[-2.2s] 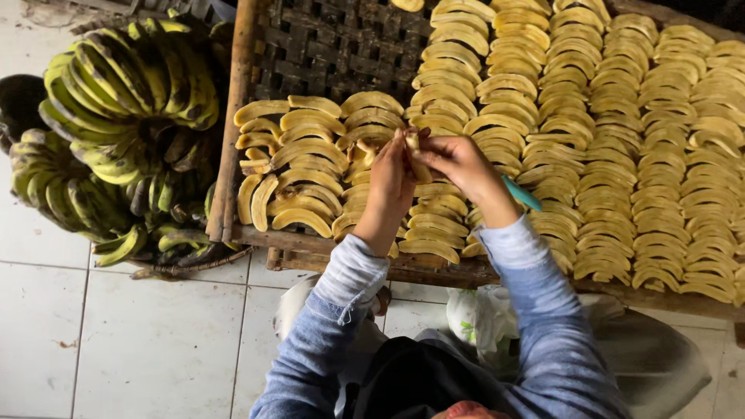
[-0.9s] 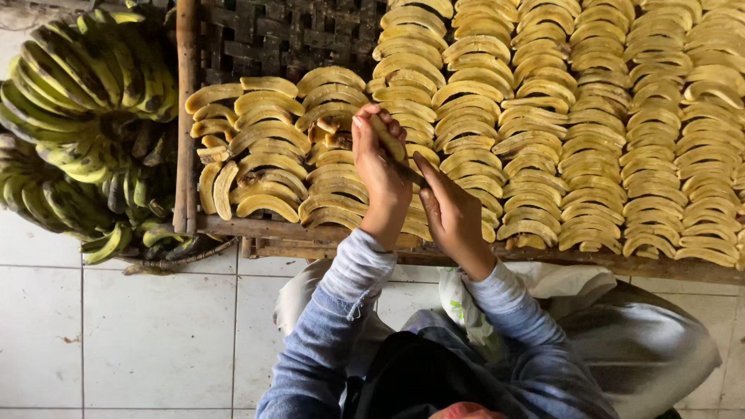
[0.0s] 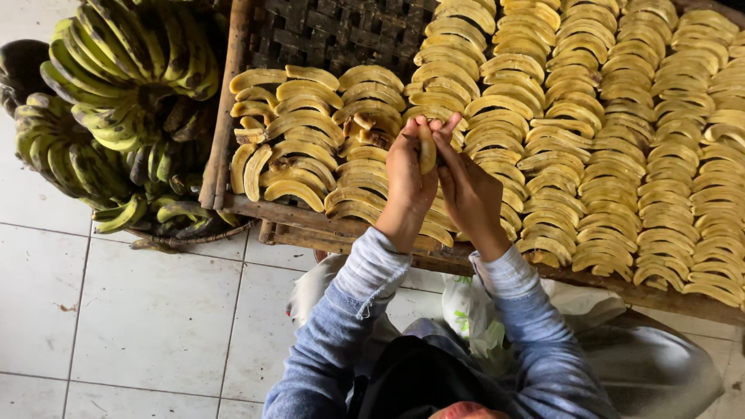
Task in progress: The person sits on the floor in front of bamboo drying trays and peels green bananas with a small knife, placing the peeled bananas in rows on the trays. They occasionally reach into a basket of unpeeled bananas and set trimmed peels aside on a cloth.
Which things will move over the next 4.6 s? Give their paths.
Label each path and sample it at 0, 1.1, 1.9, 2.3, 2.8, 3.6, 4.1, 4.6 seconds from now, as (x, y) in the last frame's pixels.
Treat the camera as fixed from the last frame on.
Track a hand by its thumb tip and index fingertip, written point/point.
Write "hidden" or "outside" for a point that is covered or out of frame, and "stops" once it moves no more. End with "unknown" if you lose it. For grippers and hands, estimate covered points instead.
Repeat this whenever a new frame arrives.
peeled banana: (426, 149) (419, 156) (258, 151) (272, 105) (288, 78) (279, 66) stops
left hand: (409, 120)/(426, 124) (425, 137)/(433, 124) (255, 138)/(250, 124) (269, 97)/(268, 74) (267, 93)/(283, 69) (275, 111)/(281, 93) (272, 113)/(276, 96) (274, 122)/(278, 107)
right hand: (445, 162)/(441, 130) (444, 145)/(426, 132) (245, 67)/(246, 59) (281, 91)/(270, 81) (296, 73)/(281, 71) (362, 123)/(384, 104) (351, 106)/(365, 92) (299, 62)/(293, 54)

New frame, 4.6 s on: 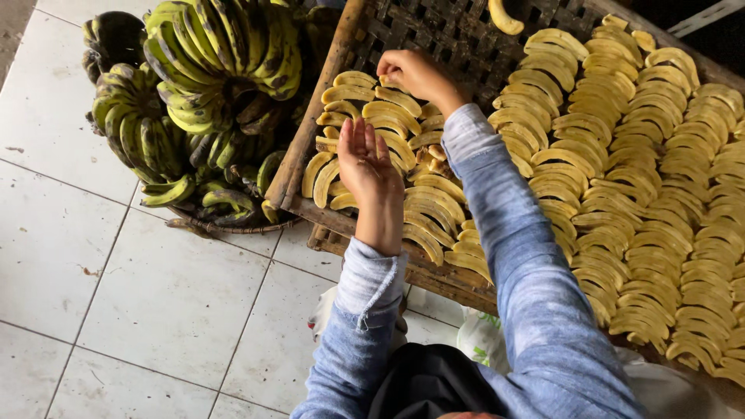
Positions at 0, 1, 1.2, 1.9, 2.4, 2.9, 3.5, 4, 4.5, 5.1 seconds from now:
peeled banana: (504, 17) (504, 17) (504, 17) (504, 17) (504, 17) (504, 17) (504, 17) (504, 17) (499, 11) (463, 127)
small browned banana piece: hidden hidden hidden hidden (434, 124) (371, 54) (355, 57) stops
left hand: (342, 132)/(346, 118) (338, 140)/(342, 127) (340, 142)/(344, 129) (340, 139)/(344, 127) (354, 134)/(359, 124) (354, 138)/(358, 129) (334, 136)/(338, 129) (333, 130)/(336, 125) (343, 130)/(348, 120) (432, 114)/(429, 99)
right hand: (378, 81)/(375, 73) (432, 135)/(438, 123) (425, 98)/(431, 90) (414, 128)/(436, 109) (428, 118)/(435, 100) (366, 60)/(362, 41) (388, 88)/(393, 87) (420, 112)/(422, 106) outside (494, 119)/(481, 112)

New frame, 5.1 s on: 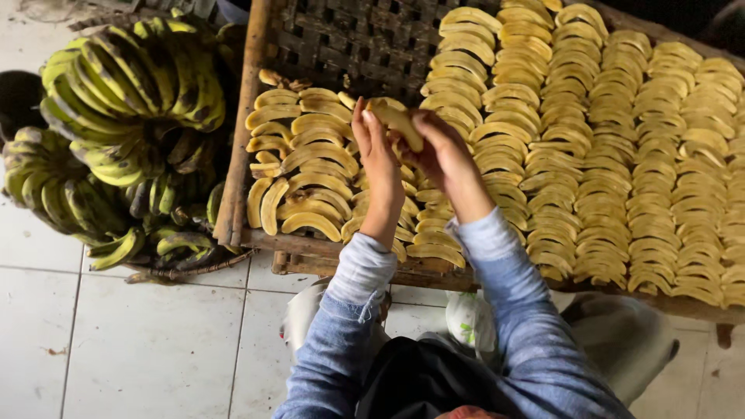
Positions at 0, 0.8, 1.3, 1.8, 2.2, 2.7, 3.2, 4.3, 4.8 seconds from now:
small knife with teal handle: hidden (499, 172) (442, 203) (435, 196) (428, 191) hidden hidden (467, 181) (483, 202)
peeled banana: (398, 123) (407, 158) (396, 160) (401, 160) (394, 156) (395, 156) (405, 157) (441, 196) (422, 180)
curved banana slice: hidden hidden hidden hidden hidden hidden hidden (476, 166) (493, 156)
left hand: (367, 116)/(362, 99) (375, 128)/(395, 124) (354, 137)/(372, 129) (365, 135)/(380, 129) (354, 133)/(372, 125) (355, 131)/(371, 125) (374, 125)/(390, 126) (434, 162)/(445, 156) (389, 160)/(409, 153)
right hand: (428, 107)/(415, 102) (473, 190)/(478, 188) (436, 213)/(432, 182) (432, 198)/(426, 164) (438, 204)/(425, 171) (431, 198)/(418, 164) (422, 178)/(414, 145) (464, 186)/(481, 162) (475, 153)/(504, 146)

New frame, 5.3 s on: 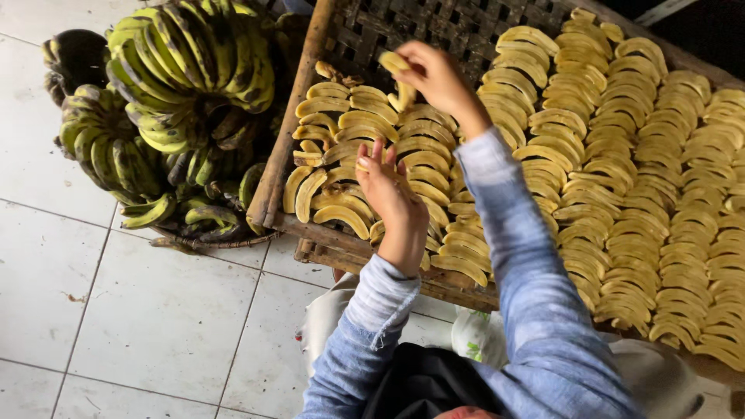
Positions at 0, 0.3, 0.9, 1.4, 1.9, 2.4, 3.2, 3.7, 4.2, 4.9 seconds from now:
small knife with teal handle: (516, 222) (516, 222) (516, 222) (516, 222) (516, 222) (516, 222) (516, 222) (514, 207) (581, 238) (743, 393)
peeled banana: (396, 180) (384, 178) (373, 109) (377, 78) (386, 81) stops
curved banana slice: (399, 77) (343, 65) (344, 58) stops
green banana with dark patches: hidden hidden hidden hidden hidden hidden hidden (96, 167) (412, 186) (583, 267)
small green banana: hidden hidden hidden hidden hidden hidden hidden (143, 134) (433, 255) (541, 308)
left hand: (362, 158)/(364, 145) (346, 156)/(348, 143) (341, 144)/(338, 132) (359, 145)/(355, 139) (376, 147)/(371, 141) (278, 156)/(272, 147) (145, 48)/(96, 41) (108, 129)/(35, 177) (422, 227)/(416, 196) (595, 269)/(585, 256)
right hand: (387, 76)/(385, 58) (321, 66)/(325, 53) (377, 104)/(365, 87) (373, 64)/(368, 57) (366, 68)/(370, 63) (293, 95)/(292, 89) (509, 260)/(510, 252) (491, 226)/(507, 211) (538, 234)/(545, 222) (626, 322)/(649, 306)

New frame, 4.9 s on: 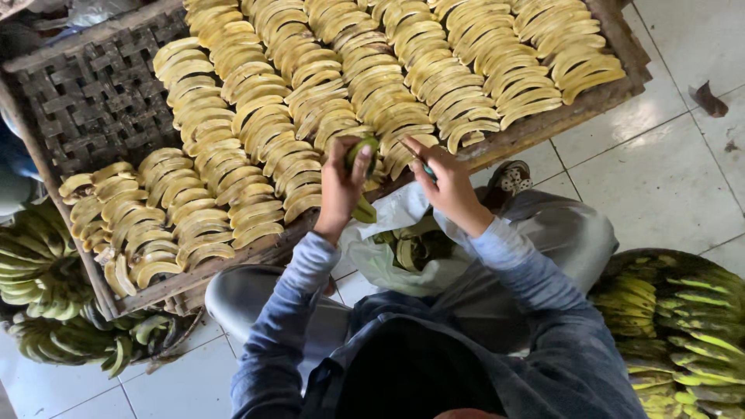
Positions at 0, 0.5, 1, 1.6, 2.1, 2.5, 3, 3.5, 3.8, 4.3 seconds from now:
small knife with teal handle: (424, 166) (441, 216) (464, 237) (483, 253) (451, 253) (445, 271) (442, 273) (460, 249) (455, 243) (447, 264)
green banana with dark patches: (362, 156) (408, 192) (430, 227) (384, 263) (401, 207) (426, 207) (420, 210) (416, 227) (399, 214) (412, 216)
small green banana: (363, 209) (375, 165) stops
left hand: (365, 150)/(361, 146) (409, 196)/(411, 184) (443, 247)/(428, 213) (402, 263)/(396, 238) (356, 194)/(378, 176) (391, 192)/(421, 180) (391, 193)/(399, 186) (413, 223)/(429, 191) (381, 200)/(403, 186) (379, 186)/(411, 184)
right hand: (424, 165)/(421, 140) (433, 208)/(430, 175) (451, 235)/(457, 211) (458, 229)/(454, 206) (447, 243)/(449, 215) (450, 265)/(455, 238) (449, 261)/(447, 239) (479, 236)/(476, 221) (472, 241)/(469, 223) (437, 262)/(441, 235)

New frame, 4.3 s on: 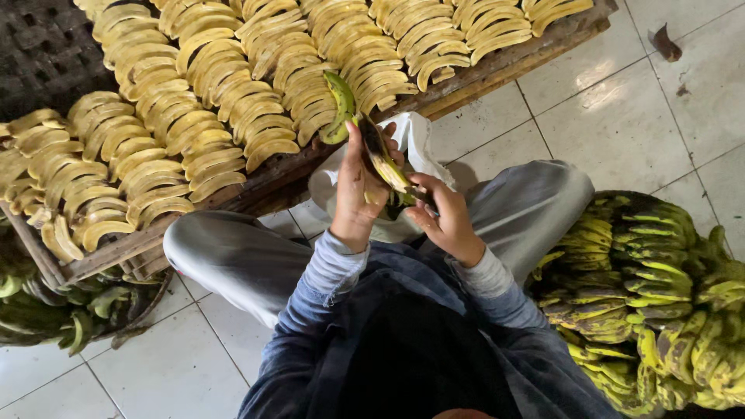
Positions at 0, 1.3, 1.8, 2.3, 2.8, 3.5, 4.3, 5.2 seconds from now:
small knife with teal handle: (419, 196) (452, 133) (408, 174) (431, 182) (457, 179) (410, 163) (458, 133) hidden
green banana with dark patches: (382, 161) (363, 161) (348, 171) (386, 186) (345, 147) (362, 138) (358, 153) (286, 98)
left hand: (346, 128)/(380, 127) (343, 147)/(365, 132) (350, 164)/(351, 154) (387, 179)/(396, 160) (344, 143)/(353, 116) (370, 148)/(389, 137) (343, 136)/(367, 129) (311, 118)/(309, 114)
right hand: (409, 204)/(413, 177) (448, 140)/(456, 125) (400, 189)/(407, 161) (405, 165)/(400, 162) (467, 157)/(459, 156) (389, 161)/(400, 146) (428, 137)/(434, 140) (339, 112)/(367, 91)

